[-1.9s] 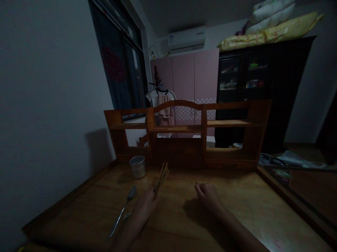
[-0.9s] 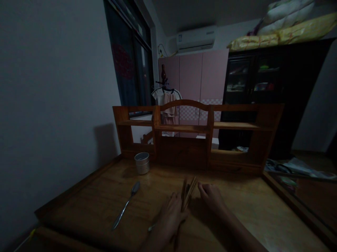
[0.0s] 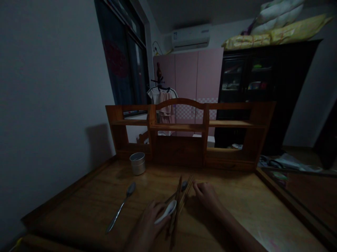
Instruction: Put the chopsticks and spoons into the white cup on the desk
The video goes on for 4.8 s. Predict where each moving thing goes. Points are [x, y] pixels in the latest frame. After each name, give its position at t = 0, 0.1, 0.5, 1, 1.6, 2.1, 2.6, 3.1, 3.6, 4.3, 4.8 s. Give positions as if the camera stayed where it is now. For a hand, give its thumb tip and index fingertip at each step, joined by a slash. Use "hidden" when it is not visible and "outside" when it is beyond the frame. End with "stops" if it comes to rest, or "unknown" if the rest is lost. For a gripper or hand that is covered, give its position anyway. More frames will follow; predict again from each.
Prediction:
white ceramic spoon: [167, 212] [166, 213] [163, 206] [169, 192] [173, 196] [172, 199] stops
long metal spoon: [122, 205] [122, 205] [122, 205] [122, 205] [122, 205] [122, 206] [153, 200] [168, 201] [169, 208] [166, 210] [166, 210]
left hand: [167, 216]/[168, 207] [163, 219]/[168, 211] [160, 208]/[164, 206] [168, 195]/[169, 198] [172, 199]/[172, 200] [120, 207]/[119, 208] [154, 203]/[151, 204] [169, 199]/[170, 202] [171, 205]/[172, 204] [166, 200]/[162, 189] [142, 171]/[126, 161]
right hand: [194, 182]/[197, 196] [194, 182]/[197, 196] [194, 182]/[198, 196] [194, 181]/[198, 196] [194, 182]/[198, 196] [193, 184]/[197, 197] [193, 183]/[197, 197] [193, 183]/[196, 197] [193, 183]/[197, 197] [193, 184]/[196, 197] [192, 198]/[189, 199]

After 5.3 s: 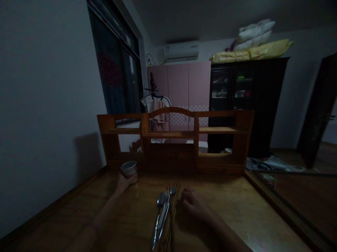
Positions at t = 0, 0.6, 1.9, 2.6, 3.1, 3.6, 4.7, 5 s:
white cup: [130, 172] [187, 183] [194, 177] stops
left hand: [137, 174]/[126, 169] [185, 194]/[181, 171] [168, 182]/[171, 182] [168, 183]/[175, 181] [167, 181]/[173, 179] stops
right hand: [186, 201]/[183, 204] [184, 195]/[189, 174] [190, 184]/[204, 169] [171, 213]/[165, 211] [178, 199]/[177, 203] [181, 203]/[176, 206] [174, 212]/[171, 209] [172, 216]/[169, 214]

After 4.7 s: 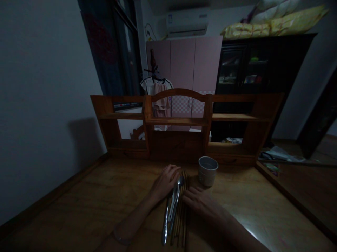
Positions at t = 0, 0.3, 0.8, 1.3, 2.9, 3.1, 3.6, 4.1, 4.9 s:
bunch of wooden chopsticks: [180, 209] [180, 210] [180, 211] [181, 212] [180, 219] stops
pair of wooden chopsticks: hidden hidden hidden hidden [172, 181] [172, 180] [192, 172] [192, 174] [194, 176]
left hand: [178, 173]/[182, 168] [178, 173]/[182, 168] [178, 173]/[182, 170] [177, 174]/[183, 173] [171, 164]/[174, 170] [169, 164]/[176, 166] [195, 171]/[198, 171] [197, 180]/[199, 176] [197, 183]/[201, 180]
right hand: [187, 205]/[183, 203] [185, 210]/[181, 207] [185, 210]/[180, 209] [188, 206]/[180, 206] [195, 191]/[198, 198] [192, 193]/[194, 200] [192, 187]/[193, 191] [194, 190]/[194, 196] [193, 193]/[190, 197]

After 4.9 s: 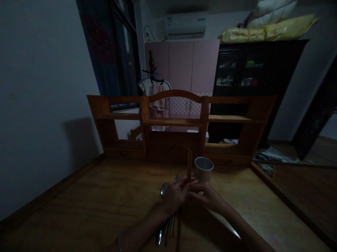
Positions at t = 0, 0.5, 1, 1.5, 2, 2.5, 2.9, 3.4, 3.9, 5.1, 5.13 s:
left hand: [192, 183]/[196, 180] [191, 183]/[196, 180] [192, 183]/[195, 181] [191, 182]/[194, 181] [191, 183]/[194, 181] [192, 183]/[193, 180] [191, 184]/[195, 181] [191, 184]/[197, 181] [194, 183]/[198, 178] [189, 177]/[195, 180] [189, 177]/[195, 180]
right hand: [188, 193]/[185, 197] [188, 194]/[186, 198] [187, 194]/[185, 198] [187, 194]/[186, 198] [187, 194]/[185, 198] [187, 194]/[185, 198] [187, 195]/[186, 198] [188, 194]/[186, 197] [190, 191]/[189, 199] [189, 190]/[184, 186] [189, 190]/[183, 185]

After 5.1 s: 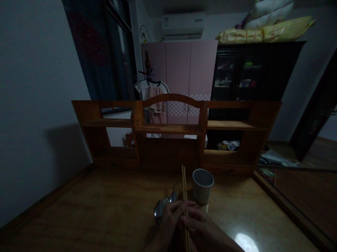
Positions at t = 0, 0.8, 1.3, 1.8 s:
right hand: [186, 220]/[179, 213] [185, 223]/[180, 220] [184, 225]/[177, 216] [184, 228]/[177, 215]

